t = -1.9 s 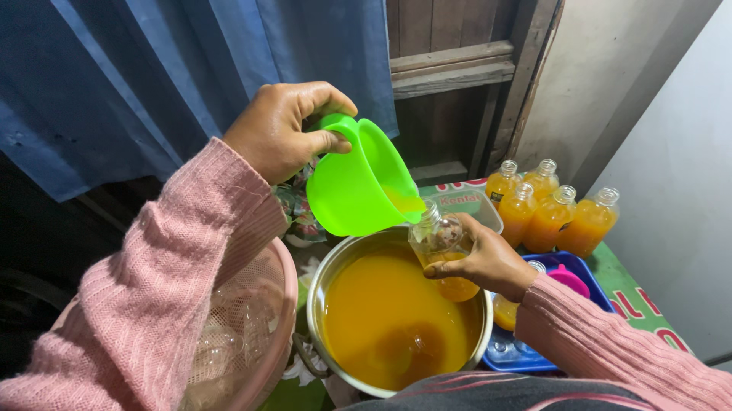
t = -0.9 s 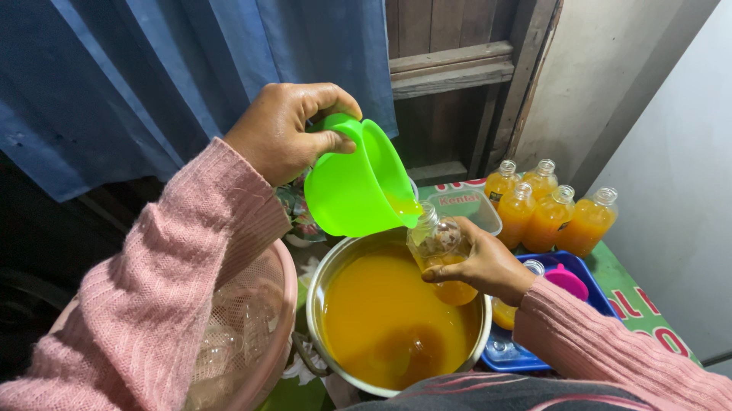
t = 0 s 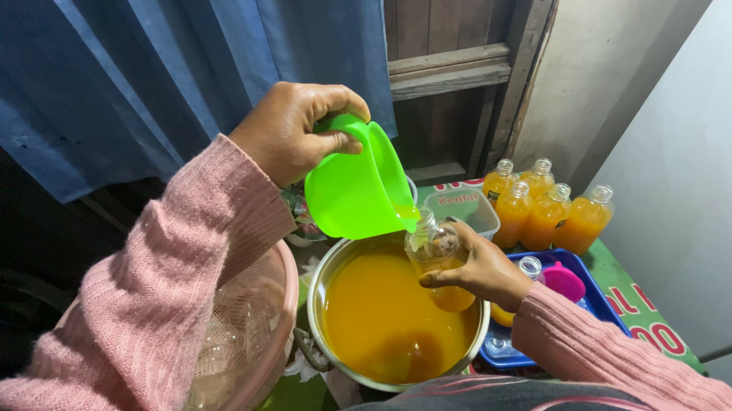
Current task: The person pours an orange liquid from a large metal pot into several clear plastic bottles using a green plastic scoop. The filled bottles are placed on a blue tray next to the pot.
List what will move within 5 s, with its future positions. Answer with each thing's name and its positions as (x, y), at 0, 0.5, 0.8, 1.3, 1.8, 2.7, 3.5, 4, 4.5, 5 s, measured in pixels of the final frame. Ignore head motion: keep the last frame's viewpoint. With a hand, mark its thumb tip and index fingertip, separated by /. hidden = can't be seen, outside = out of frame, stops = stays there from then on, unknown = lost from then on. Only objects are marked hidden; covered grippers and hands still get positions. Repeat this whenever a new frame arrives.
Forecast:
green plastic scoop: (357, 184) (358, 183) (359, 184) (361, 184) (365, 182) (378, 187) (365, 246) (366, 278) (379, 305) (363, 256)
clear plastic bottle: (440, 261) (439, 263) (439, 264) (439, 265) (438, 264) (438, 267) (463, 254) stops
left hand: (362, 148)/(367, 124) (363, 146)/(371, 120) (367, 145)/(375, 122) (374, 148)/(383, 121) (379, 149)/(395, 119) (390, 163)/(415, 134) (370, 231)/(362, 218) (375, 316)/(387, 299) (361, 297)/(355, 283) (326, 246)/(321, 231)
right hand: (426, 283)/(438, 226) (426, 284)/(438, 226) (425, 284)/(439, 227) (425, 286)/(438, 231) (424, 285)/(442, 227) (424, 286)/(440, 227) (448, 261)/(460, 231) (449, 258)/(459, 228) (451, 259)/(461, 228) (450, 264)/(459, 233)

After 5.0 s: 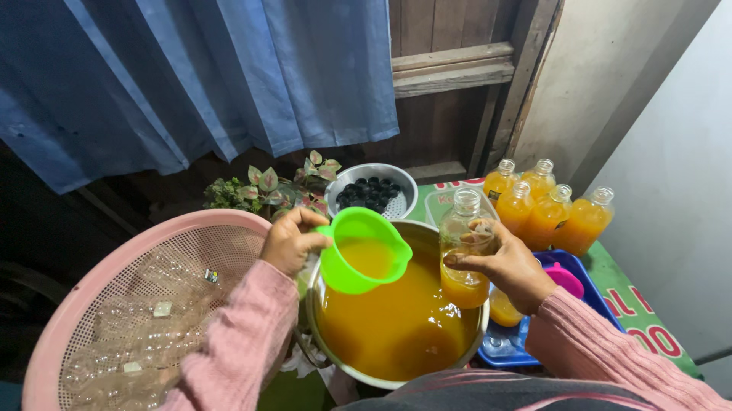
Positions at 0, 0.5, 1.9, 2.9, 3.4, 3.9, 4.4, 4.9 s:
green plastic scoop: (364, 250) (352, 211) (360, 199) stops
clear plastic bottle: (467, 252) (456, 264) (443, 273) stops
left hand: (328, 240)/(323, 224) (315, 182)/(314, 165) (336, 161)/(338, 143) (342, 163)/(346, 144) (342, 161)/(347, 143) stops
right hand: (452, 261)/(462, 230) (444, 279)/(448, 242) (429, 294)/(437, 242) stops

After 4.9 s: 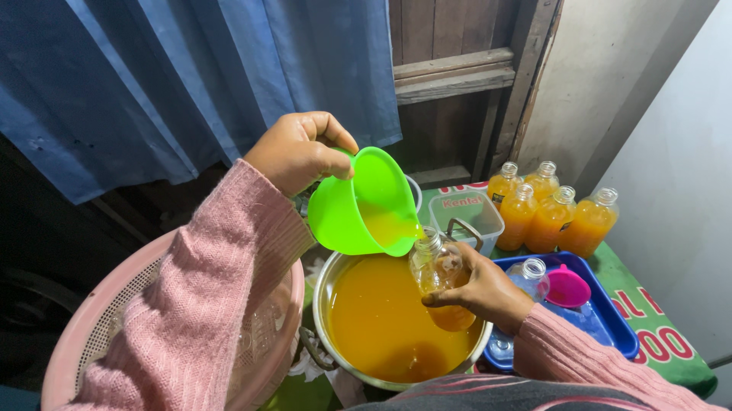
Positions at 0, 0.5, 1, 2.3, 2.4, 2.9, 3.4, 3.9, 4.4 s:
green plastic scoop: (361, 204) (361, 204) (363, 204) (370, 204) (372, 204) (387, 207) (386, 209) (361, 257) (369, 288)
clear plastic bottle: (441, 280) (441, 281) (441, 282) (439, 284) (439, 284) (436, 286) (438, 287) (455, 270) (456, 269)
left hand: (348, 170)/(353, 153) (351, 170)/(354, 154) (354, 168)/(359, 154) (372, 171)/(381, 156) (376, 171)/(384, 156) (391, 180)/(403, 160) (386, 181)/(396, 159) (344, 234)/(340, 223) (379, 323)/(384, 307)
right hand: (429, 302)/(439, 249) (429, 303)/(438, 251) (428, 304)/(437, 252) (426, 306)/(435, 254) (426, 306)/(433, 255) (422, 307)/(427, 257) (425, 304)/(430, 256) (441, 280)/(449, 243) (441, 279)/(449, 246)

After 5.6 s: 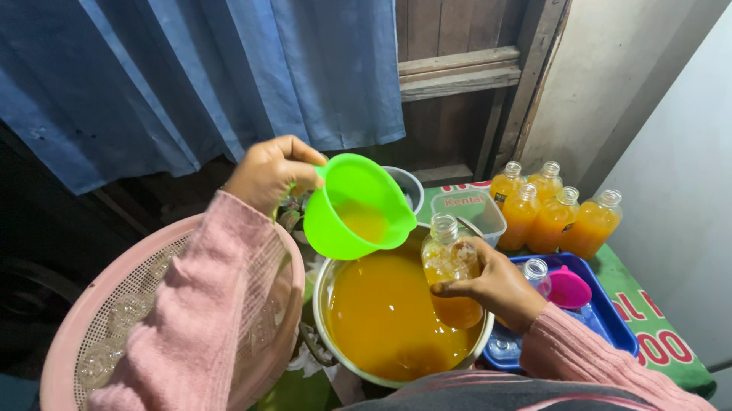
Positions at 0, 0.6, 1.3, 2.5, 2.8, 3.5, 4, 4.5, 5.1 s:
green plastic scoop: (356, 209) (360, 194) (360, 198) (364, 194) (364, 194) (365, 194) stops
clear plastic bottle: (452, 274) (439, 280) (435, 281) (435, 279) (435, 279) (432, 281) stops
left hand: (318, 179)/(320, 166) (330, 153)/(333, 139) (343, 157)/(348, 143) (353, 153)/(359, 139) (354, 153)/(360, 139) (358, 150)/(364, 136) (363, 152)/(369, 136) (367, 149)/(372, 136) (375, 149)/(380, 136)
right hand: (439, 291)/(445, 252) (430, 301)/(433, 247) (426, 302)/(428, 250) (426, 301)/(427, 247) (425, 301)/(427, 246) (423, 303)/(421, 249) (422, 305)/(421, 251) (421, 305)/(419, 254) (419, 306)/(418, 256)

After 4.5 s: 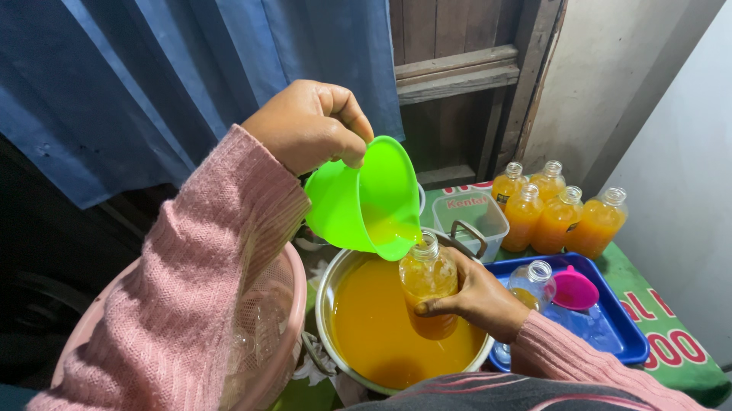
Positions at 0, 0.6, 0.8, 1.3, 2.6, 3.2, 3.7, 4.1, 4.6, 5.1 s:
green plastic scoop: (363, 199) (365, 198) (367, 200) (370, 201) (386, 206) (373, 198) (375, 214) (391, 211) (450, 228) (462, 229)
clear plastic bottle: (429, 288) (429, 289) (429, 289) (429, 290) (430, 292) (438, 290) (488, 271) (603, 244) (592, 282) (562, 292)
left hand: (360, 154)/(365, 141) (368, 154)/(373, 141) (369, 156)/(374, 143) (373, 155)/(380, 144) (395, 173)/(406, 155) (342, 161)/(349, 146) (320, 202)/(311, 192) (342, 205)/(333, 194) (399, 224)/(393, 212) (412, 233)/(405, 220)
right hand: (421, 309)/(419, 257) (420, 309)/(418, 260) (420, 311)/(418, 259) (419, 312)/(417, 259) (420, 315)/(416, 262) (431, 310)/(426, 259) (483, 288)/(485, 225) (587, 254)/(603, 209) (573, 293)/(594, 254) (547, 309)/(566, 268)

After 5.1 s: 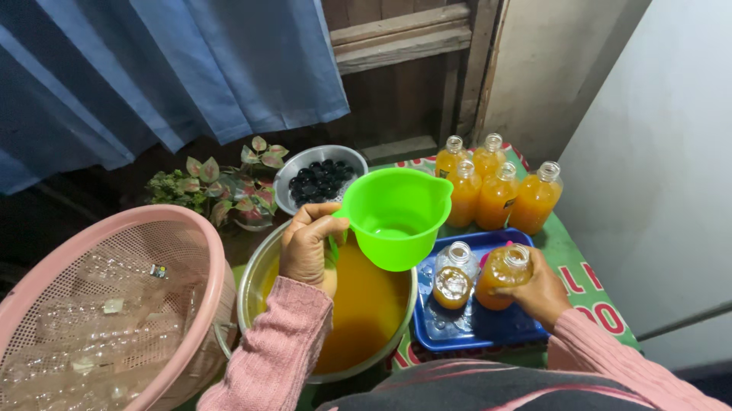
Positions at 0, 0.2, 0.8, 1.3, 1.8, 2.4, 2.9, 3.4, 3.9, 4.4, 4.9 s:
green plastic scoop: (395, 218) (394, 217) (385, 219) (355, 224) (308, 261) (307, 280) (339, 301) (306, 246) (271, 209) stops
clear plastic bottle: (454, 276) (454, 276) (454, 276) (449, 283) (473, 196) (397, 229) (391, 235) (383, 250) (360, 270) (344, 278) (343, 280)
left hand: (342, 222)/(336, 209) (343, 222)/(335, 208) (334, 226)/(325, 213) (301, 236)/(292, 222) (279, 259)/(272, 246) (325, 308)/(330, 296) (324, 296)/(319, 285) (263, 243)/(260, 227) (214, 181)/(217, 163) (228, 170)/(236, 152) (235, 177)/(242, 158)
right hand: (491, 292)/(513, 251) (484, 291)/(513, 248) (447, 282)/(481, 233) (438, 285)/(466, 251) (470, 188)/(510, 162) (417, 212)/(441, 176) (415, 216)/(443, 183) (399, 237)/(423, 201) (369, 268)/(389, 219) (354, 283)/(368, 227) (352, 285)/(368, 228)

